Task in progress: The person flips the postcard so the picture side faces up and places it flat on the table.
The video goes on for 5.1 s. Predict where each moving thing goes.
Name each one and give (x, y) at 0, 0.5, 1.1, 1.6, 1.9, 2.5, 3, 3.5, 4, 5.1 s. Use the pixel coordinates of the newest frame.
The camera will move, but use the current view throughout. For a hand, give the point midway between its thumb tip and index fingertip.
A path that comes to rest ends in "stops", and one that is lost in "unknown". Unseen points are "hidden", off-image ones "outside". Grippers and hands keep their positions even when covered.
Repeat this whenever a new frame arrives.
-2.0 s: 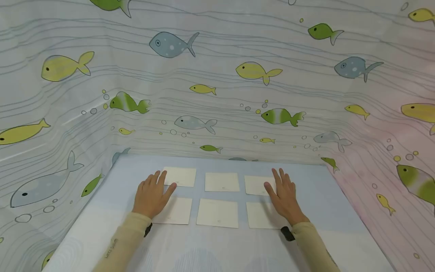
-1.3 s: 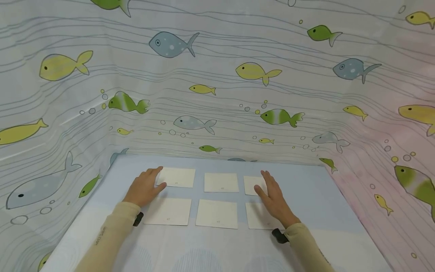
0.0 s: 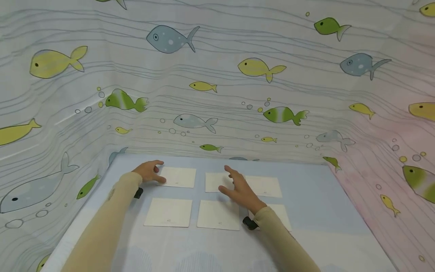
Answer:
left hand: (160, 173) (161, 174) (162, 175) (162, 175) (158, 170) (158, 169) (157, 166) (159, 168) (158, 174) (158, 189)
right hand: (217, 178) (201, 172) (188, 173) (186, 176) (185, 175) (187, 174) (190, 169) (190, 170) (189, 175) (185, 191)

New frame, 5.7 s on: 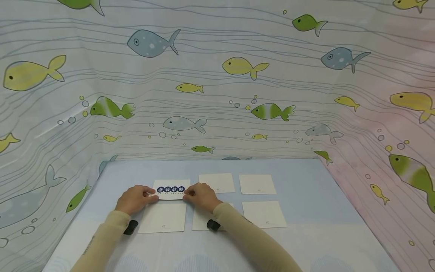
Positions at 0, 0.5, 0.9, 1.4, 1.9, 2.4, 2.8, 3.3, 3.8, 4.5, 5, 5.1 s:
left hand: (151, 197) (152, 194) (153, 192) (151, 192) (151, 191) (148, 191) (147, 198) (146, 211) (147, 213) (147, 215) (145, 213) (143, 213)
right hand: (179, 198) (180, 194) (180, 192) (181, 191) (181, 192) (179, 193) (179, 196) (180, 205) (178, 210) (178, 213) stops

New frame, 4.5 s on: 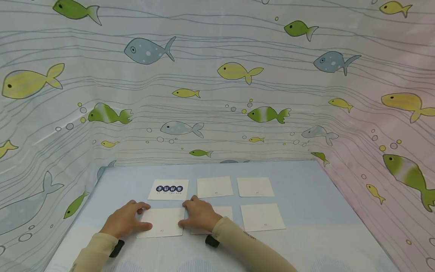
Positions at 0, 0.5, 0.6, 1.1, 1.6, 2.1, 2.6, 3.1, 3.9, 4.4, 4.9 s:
red MONEY postcard: (161, 223) (162, 222) (161, 222) (161, 222) (161, 222) (160, 220) (161, 221) (162, 219) (161, 215) (161, 211) (159, 212)
left hand: (145, 219) (143, 217) (142, 217) (139, 215) (139, 215) (138, 215) (139, 213) (139, 211) stops
right hand: (176, 217) (177, 217) (176, 217) (177, 217) (175, 214) (174, 217) (175, 217) (175, 213) (173, 208) (172, 207) (171, 211)

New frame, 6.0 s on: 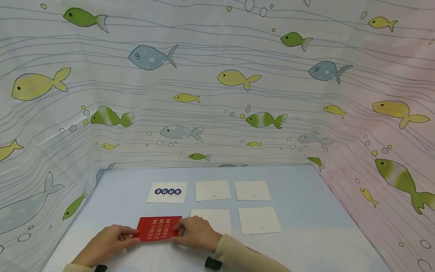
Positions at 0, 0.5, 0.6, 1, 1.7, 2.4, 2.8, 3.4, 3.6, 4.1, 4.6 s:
red MONEY postcard: (158, 228) (159, 229) (159, 229) (160, 227) (161, 223) (161, 223) (162, 223) (170, 223) stops
left hand: (135, 240) (136, 241) (136, 240) (137, 238) (138, 234) (138, 233) (138, 232) (148, 217) (156, 211) (178, 196) (193, 188)
right hand: (168, 239) (169, 241) (169, 241) (169, 238) (170, 234) (171, 233) (170, 233) (178, 222) (183, 217) (199, 207) (213, 197)

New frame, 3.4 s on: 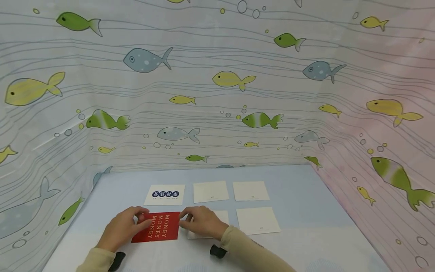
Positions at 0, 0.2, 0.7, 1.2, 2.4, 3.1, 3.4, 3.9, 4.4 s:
left hand: (145, 219) (153, 214) (176, 198) (190, 190) (192, 192) (192, 192) (190, 188) stops
right hand: (175, 224) (181, 219) (197, 209) (210, 198) (217, 191) (217, 190) (218, 190) stops

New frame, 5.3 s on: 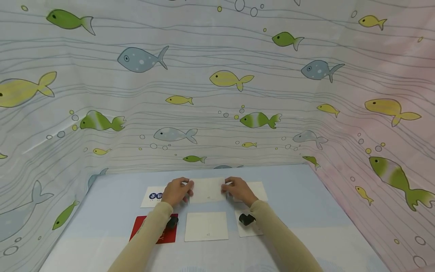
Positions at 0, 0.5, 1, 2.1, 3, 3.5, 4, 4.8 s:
left hand: (188, 183) (188, 180) (190, 188) (190, 207) (191, 204) (191, 204) (190, 211) (189, 223)
right hand: (219, 185) (218, 182) (218, 186) (218, 206) (218, 203) (219, 203) (219, 203) (218, 222)

